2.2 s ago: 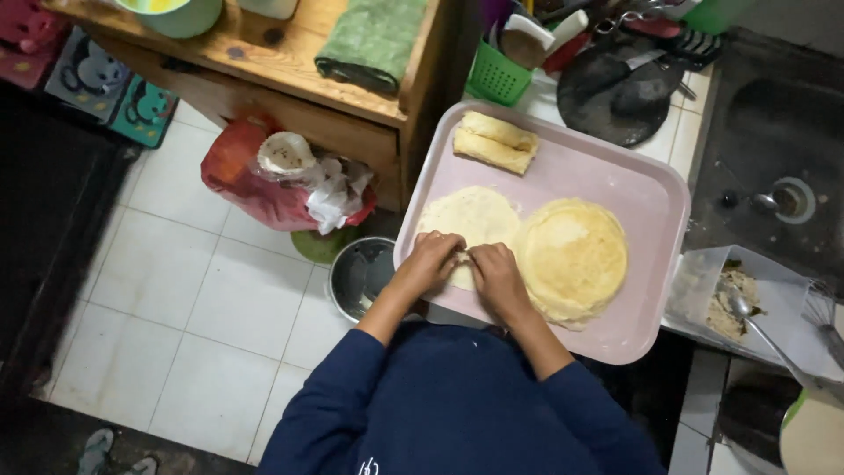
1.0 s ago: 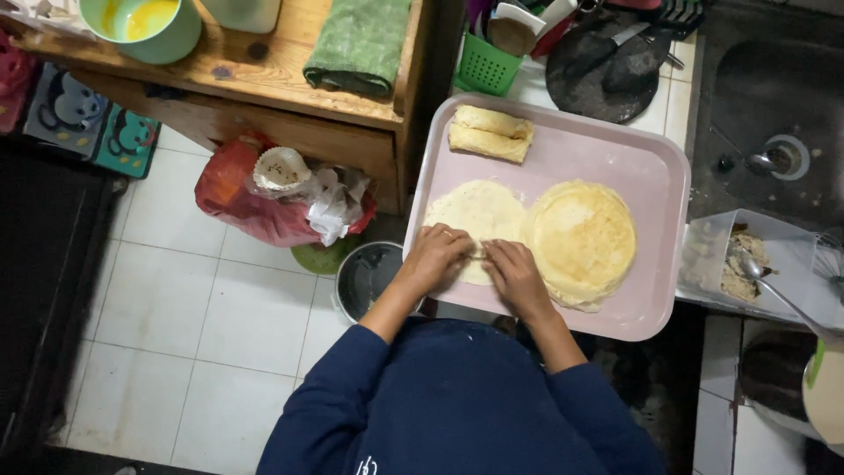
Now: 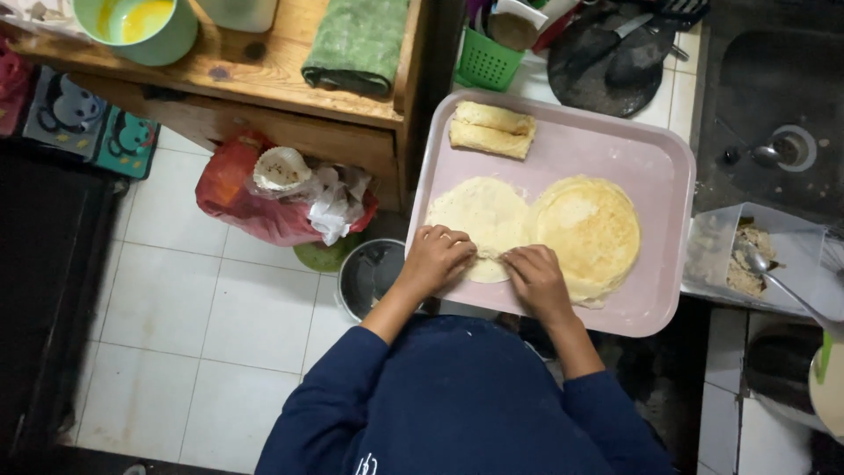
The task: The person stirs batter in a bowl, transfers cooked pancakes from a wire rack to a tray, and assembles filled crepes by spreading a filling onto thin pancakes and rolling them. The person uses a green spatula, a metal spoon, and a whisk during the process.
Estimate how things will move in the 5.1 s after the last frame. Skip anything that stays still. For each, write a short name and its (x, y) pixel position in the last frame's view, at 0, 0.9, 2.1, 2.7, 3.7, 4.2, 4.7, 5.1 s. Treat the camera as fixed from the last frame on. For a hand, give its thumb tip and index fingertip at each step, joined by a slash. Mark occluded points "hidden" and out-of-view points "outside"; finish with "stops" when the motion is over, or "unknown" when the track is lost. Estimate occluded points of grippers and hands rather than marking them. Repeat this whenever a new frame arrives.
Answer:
left hand: (469, 260)/(473, 249) (454, 269)/(460, 247) (464, 252)/(474, 254) (474, 250)/(482, 242) (437, 250)/(442, 239) (452, 267)/(461, 248) (461, 260)/(471, 247) (465, 263)/(478, 247)
right hand: (503, 263)/(502, 258) (519, 261)/(513, 248) (735, 270)/(738, 259) (731, 269)/(736, 246) (502, 254)/(503, 240) (488, 255)/(483, 251) (501, 259)/(498, 254) (497, 263)/(494, 253)

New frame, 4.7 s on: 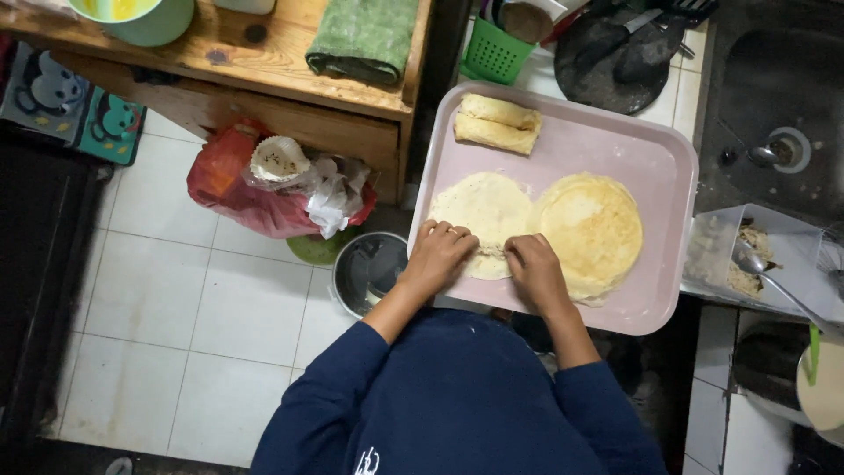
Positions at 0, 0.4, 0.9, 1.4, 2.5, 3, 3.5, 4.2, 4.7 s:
left hand: (466, 256)/(477, 243) (470, 258)/(483, 243) (472, 274)/(474, 266) (471, 268)/(470, 260) (498, 269)/(506, 232) (592, 227)/(565, 188) (600, 219)/(595, 188) (478, 249)/(491, 219) (451, 215)/(447, 205)
right hand: (506, 255)/(504, 250) (503, 259)/(500, 250) (529, 250)/(532, 226) (506, 268)/(510, 262) (634, 240)/(666, 238) (599, 230)/(612, 238) (620, 237)/(645, 239) (509, 255)/(512, 233) (521, 219)/(529, 210)

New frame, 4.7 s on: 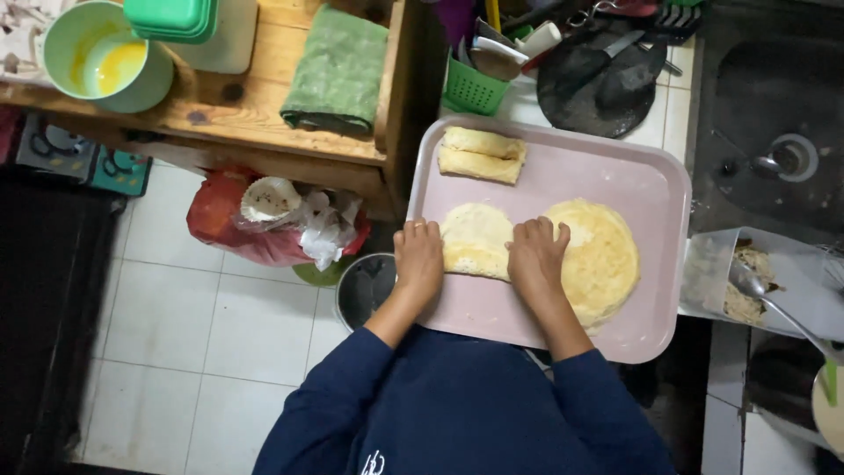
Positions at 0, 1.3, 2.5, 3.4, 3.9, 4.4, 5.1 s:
left hand: (439, 245)/(434, 236) (440, 266)/(450, 259) (451, 273)/(451, 261) (456, 271)/(457, 262) (451, 270)/(458, 259) (451, 259)/(455, 256) (454, 270)/(478, 254)
right hand: (509, 245)/(517, 237) (505, 262)/(509, 236) (511, 257)/(517, 249) (497, 268)/(499, 246) (486, 282)/(489, 270) (494, 269)/(491, 259) (502, 252)/(503, 246)

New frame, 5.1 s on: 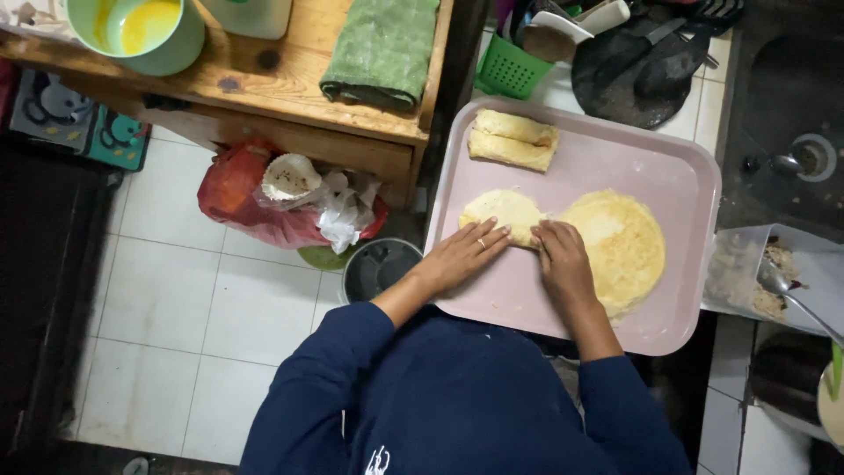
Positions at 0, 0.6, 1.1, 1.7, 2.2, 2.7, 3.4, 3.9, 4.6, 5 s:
thin pale crepe with filling: (504, 219) (507, 218) (516, 215) (515, 211) (512, 217) (501, 213) (502, 188) (523, 164) (517, 147) (522, 149)
left hand: (482, 255)/(509, 240) (481, 249)/(503, 238) (492, 223)/(504, 215) (487, 220)/(497, 203) (483, 208)/(490, 200) (507, 264)/(525, 229) (482, 202)/(478, 174) (496, 165)/(510, 148) (495, 137)/(493, 117) (495, 157)/(515, 122)
right hand: (533, 239)/(534, 233) (525, 249)/(531, 228) (542, 233)/(543, 212) (537, 233)/(540, 213) (541, 232)/(539, 219) (542, 222)/(534, 213) (531, 208)/(532, 189) (548, 179)/(548, 161) (545, 152)/(547, 137) (560, 161)/(568, 131)

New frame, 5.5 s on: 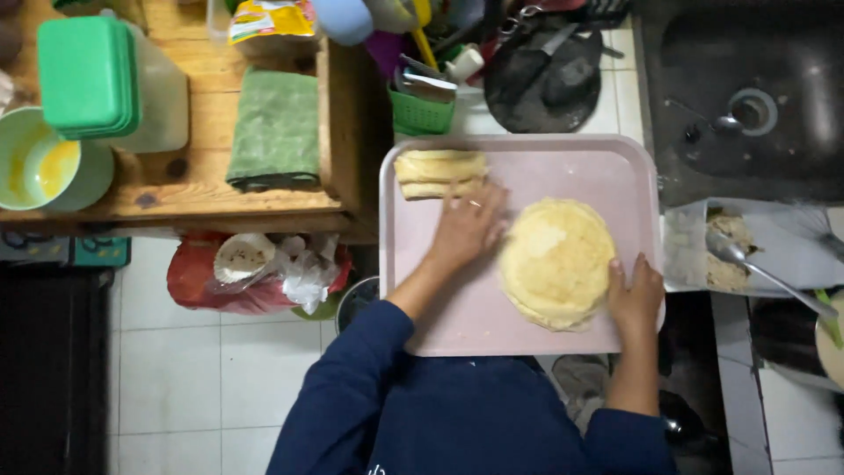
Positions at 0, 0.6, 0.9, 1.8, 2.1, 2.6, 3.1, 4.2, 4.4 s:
thin round crepe: (558, 260) (563, 263) (560, 263) (559, 268) (559, 268) (560, 267) (574, 252) (440, 281) (438, 278)
left hand: (507, 223)/(510, 189) (562, 249)/(544, 218) (572, 243)/(555, 211) (564, 280)/(582, 250) (567, 231)/(585, 214) (575, 214)/(580, 210) (544, 270)/(565, 252) (411, 362)/(431, 330) (430, 324)/(439, 297)
right hand: (614, 261)/(639, 254) (577, 265)/(603, 258) (591, 254)/(618, 249) (566, 283)/(596, 257) (604, 253)/(617, 233) (588, 235)/(596, 216) (593, 284)/(585, 269) (470, 350)/(459, 334) (476, 337)/(466, 317)

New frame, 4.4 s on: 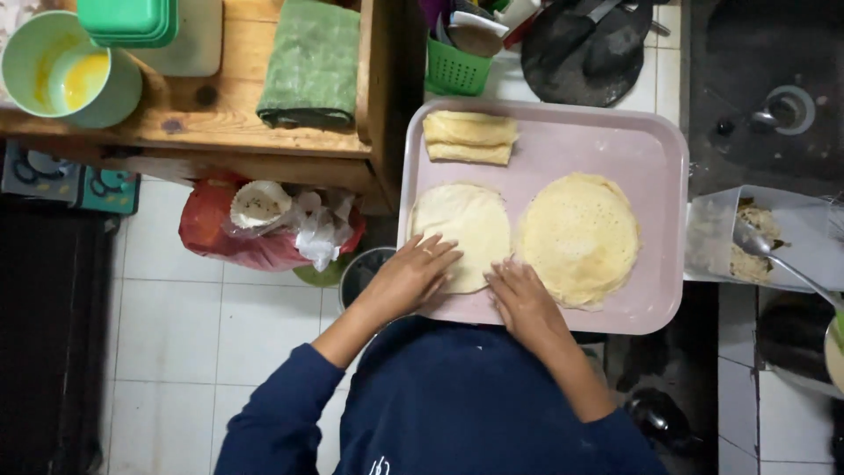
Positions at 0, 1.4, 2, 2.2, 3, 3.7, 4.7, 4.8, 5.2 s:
long metal spoon: (781, 264) (834, 247) (811, 242) (792, 238) (843, 250) (487, 267) (626, 249) (732, 257) (776, 258)
left hand: (450, 280)/(461, 254) (618, 291)/(636, 272) (640, 295)/(655, 276) (637, 296)/(650, 277) (602, 296)/(623, 278) (445, 284)/(434, 256) (463, 284)/(465, 252) (457, 276)/(465, 261) (455, 271)/(458, 263)
right hand: (493, 300)/(484, 279) (816, 249)/(821, 225) (734, 229)/(775, 231) (725, 222)/(760, 235) (792, 224)/(802, 263) (453, 274)/(478, 254) (612, 244)/(612, 225) (727, 248)/(732, 230) (764, 235)/(765, 226)

